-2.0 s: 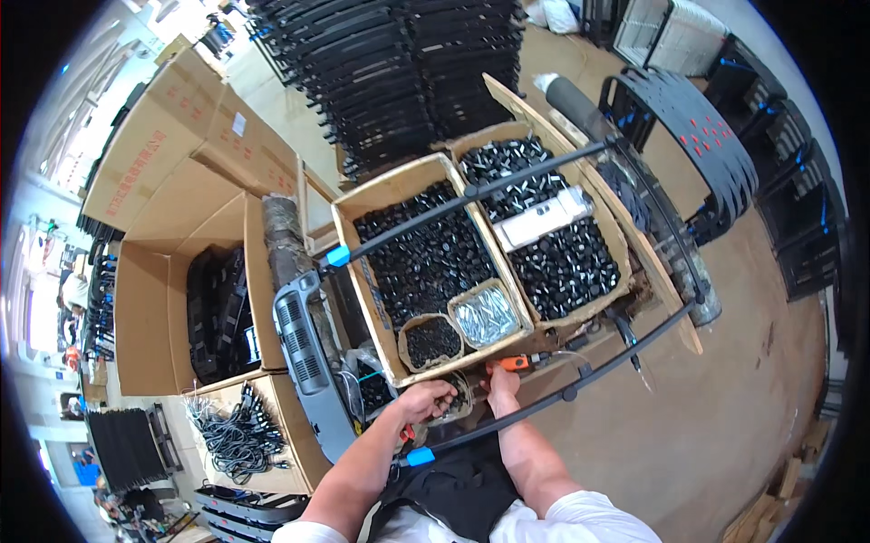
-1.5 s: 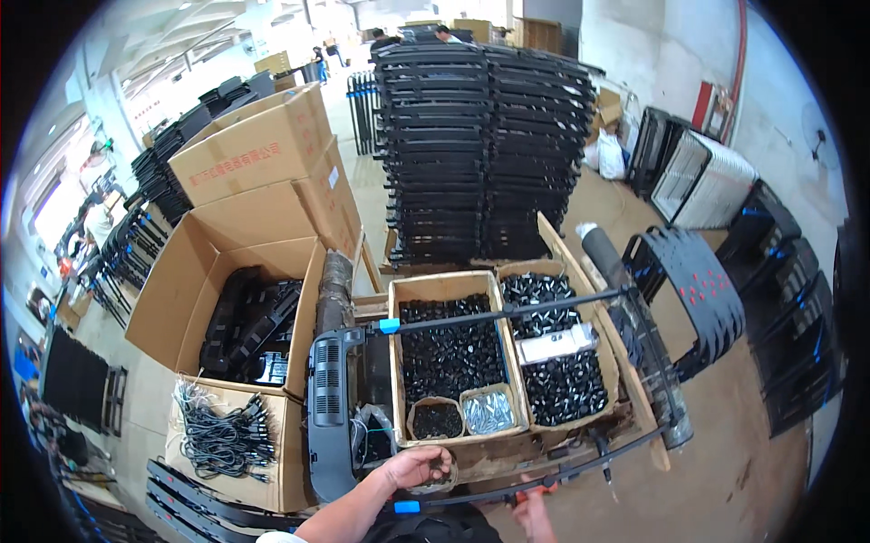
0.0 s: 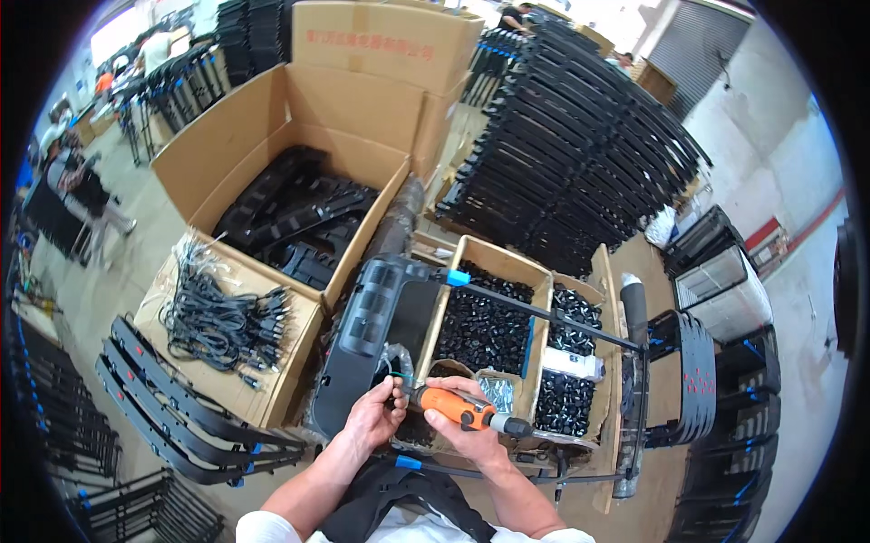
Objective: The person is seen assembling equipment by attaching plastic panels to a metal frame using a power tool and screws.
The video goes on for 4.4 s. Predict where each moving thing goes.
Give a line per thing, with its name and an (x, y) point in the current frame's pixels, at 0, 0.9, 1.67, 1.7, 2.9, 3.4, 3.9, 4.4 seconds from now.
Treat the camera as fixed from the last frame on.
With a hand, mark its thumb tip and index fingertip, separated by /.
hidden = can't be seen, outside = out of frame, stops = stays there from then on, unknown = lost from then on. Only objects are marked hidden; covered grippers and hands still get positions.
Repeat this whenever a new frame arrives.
orange pneumatic screwdriver: (459, 409) (369, 315) (359, 312) (359, 311) (342, 322) (335, 318) (439, 397) (494, 458)
handful of small black screws: (389, 402) hidden hidden hidden hidden hidden (369, 420) hidden
left hand: (387, 377)/(397, 383) (331, 358)/(341, 352) (347, 357)/(343, 343) (347, 358)/(343, 344) (346, 361)/(342, 347) (342, 355)/(338, 344) (366, 396)/(382, 397) (413, 445)/(425, 441)
right hand: (429, 415)/(441, 385) (365, 330)/(376, 299) (356, 329)/(365, 299) (356, 330)/(365, 299) (347, 338)/(347, 317) (345, 333)/(347, 303) (426, 398)/(443, 365) (467, 451)/(479, 423)

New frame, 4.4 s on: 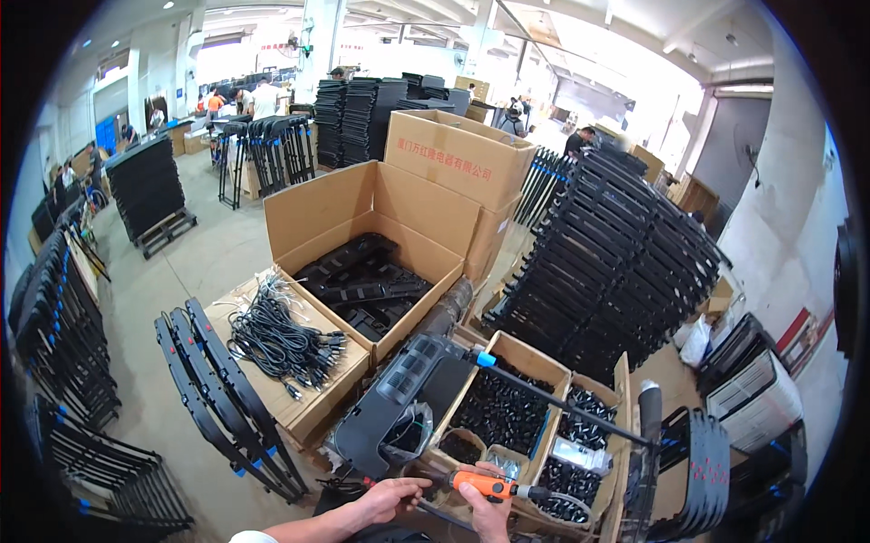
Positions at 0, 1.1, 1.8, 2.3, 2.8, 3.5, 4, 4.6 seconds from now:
orange pneumatic screwdriver: (484, 485) (445, 493) (431, 490) (452, 485) (437, 493) (394, 488) stops
handful of small black screws: hidden (387, 489) (380, 486) hidden hidden (330, 474) (347, 496) (357, 490)
left hand: (416, 484)/(427, 485) (389, 468)/(397, 475) (381, 465)/(393, 470) (347, 459)/(356, 467) (362, 452)/(365, 438) (328, 454)/(338, 458) (352, 475)/(362, 481) (360, 470)/(369, 475)
right hand: (463, 486)/(478, 467) (421, 493)/(438, 473) (410, 491)/(431, 471) (427, 486)/(447, 465) (414, 495)/(431, 473) (379, 490)/(386, 471) (382, 489)/(387, 472) (373, 489)/(381, 463)

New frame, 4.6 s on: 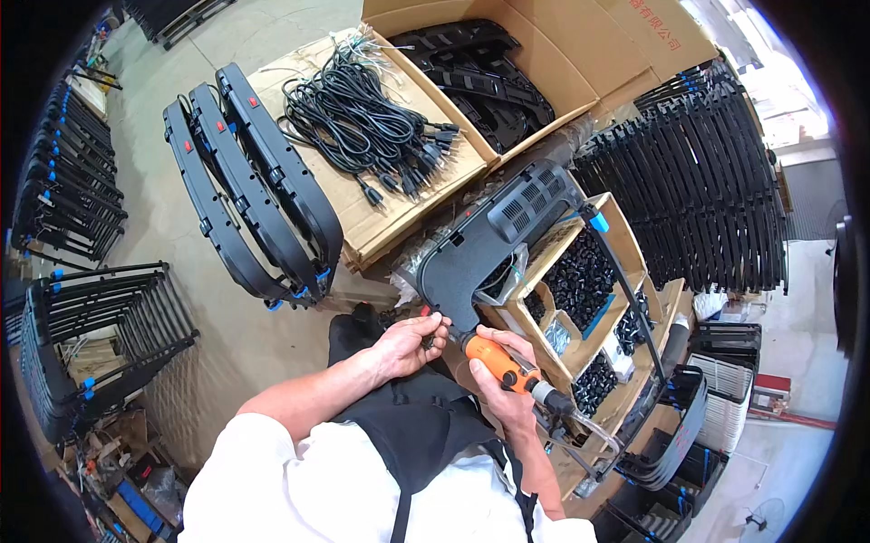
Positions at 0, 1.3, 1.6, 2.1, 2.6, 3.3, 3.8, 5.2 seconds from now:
orange pneumatic screwdriver: (502, 365) (472, 329) (501, 331) (509, 312) (493, 276) (483, 264) (566, 293) (627, 204)
handful of small black screws: (427, 341) (421, 347) (416, 328) (434, 305) (434, 311) (414, 309) (476, 283) (551, 263)
left hand: (437, 315)/(446, 323) (431, 328)/(440, 336) (427, 299)/(436, 310) (441, 274)/(451, 283) (439, 280)/(454, 294) (424, 280)/(431, 294) (483, 250)/(492, 263) (560, 247)/(564, 256)
right hand: (474, 366)/(494, 336) (450, 330)/(462, 306) (471, 332)/(491, 300) (479, 313)/(502, 282) (467, 276)/(488, 248) (458, 267)/(473, 241) (537, 294)/(562, 263) (614, 201)/(622, 190)

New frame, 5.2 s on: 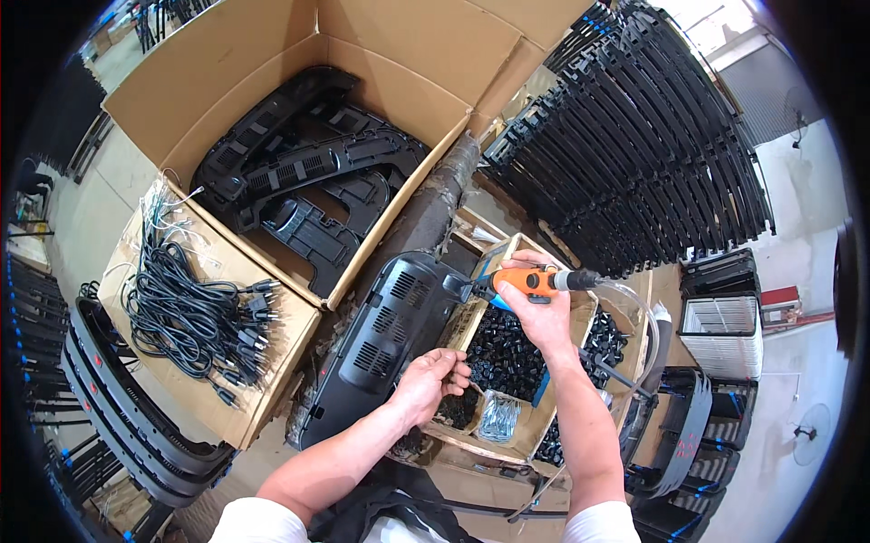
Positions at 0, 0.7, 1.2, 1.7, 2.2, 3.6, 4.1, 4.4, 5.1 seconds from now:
orange pneumatic screwdriver: (526, 281) (519, 271) (538, 280) (528, 283) (497, 250) (483, 287) (451, 275) (428, 263) (420, 260)
handful of small black screws: (447, 377) (451, 341) (453, 315) (451, 304) hidden (420, 307) (424, 312) (431, 363) hidden
left hand: (454, 355)/(464, 360) (458, 347)/(468, 351) (448, 287)/(459, 294) (444, 277)/(456, 280) (463, 313)/(476, 318) (407, 281)/(421, 283) (410, 291)/(427, 291) (427, 343)/(441, 342) (415, 400)/(427, 402)
right hand: (504, 286)/(516, 258) (497, 281)/(503, 262) (510, 286)/(525, 252) (499, 291)/(514, 254) (473, 259)/(488, 227) (455, 299)/(469, 254) (426, 285)/(439, 245) (407, 276)/(417, 242) (397, 273)/(405, 250)

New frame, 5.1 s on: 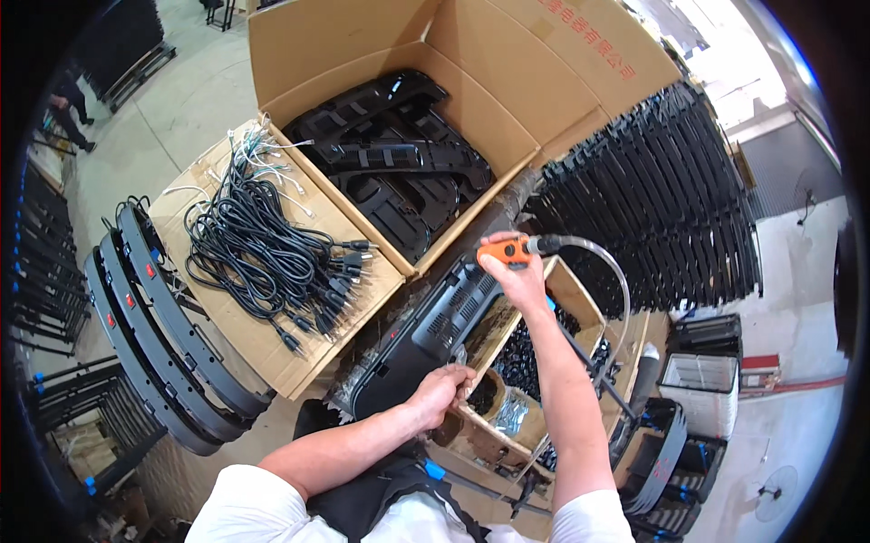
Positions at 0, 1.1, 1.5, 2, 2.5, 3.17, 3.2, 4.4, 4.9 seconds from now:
orange pneumatic screwdriver: (506, 251) (614, 429) (591, 434) (549, 375) stops
left hand: (465, 372)/(474, 375) (474, 417)/(454, 420) (483, 347)/(484, 337) (512, 361)/(509, 352) (474, 409)/(475, 409) (470, 406)/(468, 409) (469, 407)/(468, 409) (459, 399)/(457, 405) (446, 389)/(448, 401)
right hand: (485, 258)/(492, 242) (599, 423)/(609, 409) (575, 431)/(585, 420) (539, 370)/(547, 365) (492, 404)/(501, 403) (498, 402)/(502, 401) (499, 402)/(502, 401) (469, 404)/(463, 399) (450, 401)/(452, 391)

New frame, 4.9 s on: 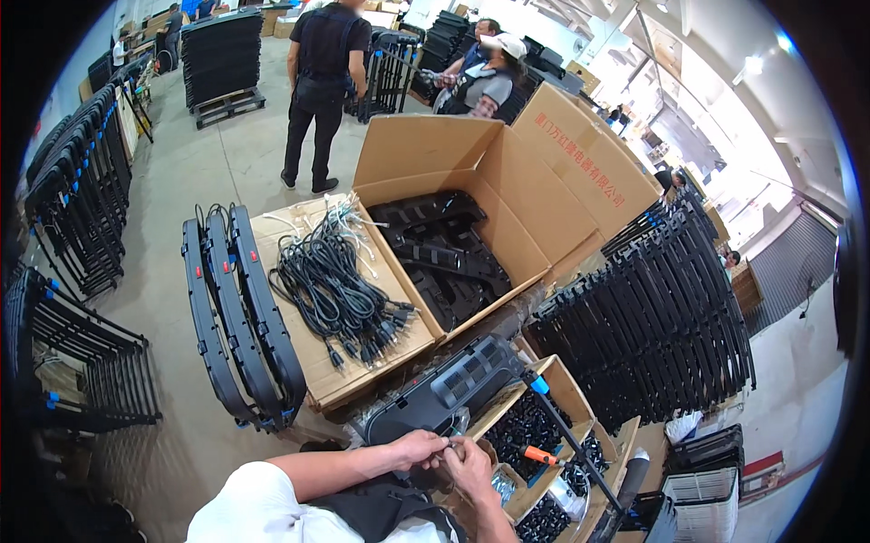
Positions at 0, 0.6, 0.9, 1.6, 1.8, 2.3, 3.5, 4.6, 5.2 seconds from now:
handful of long silver screws: (447, 447) (432, 454) (413, 453) (425, 424) (428, 426) (439, 418) (439, 458) hidden hidden
left hand: (448, 441)/(448, 453) (430, 456)/(432, 467) (414, 453)/(418, 461) (415, 423)/(425, 428) (424, 422)/(433, 429) (431, 412)/(443, 424) (439, 451)/(445, 460) (471, 455)/(472, 461) (474, 440)/(483, 450)
right hand: (451, 449)/(454, 443) (421, 409)/(428, 396) (404, 406)/(410, 393) (439, 410)/(435, 400) (440, 414)/(436, 408) (450, 410)/(454, 399) (496, 376)/(500, 370) (466, 465)/(465, 461) (487, 464)/(485, 452)

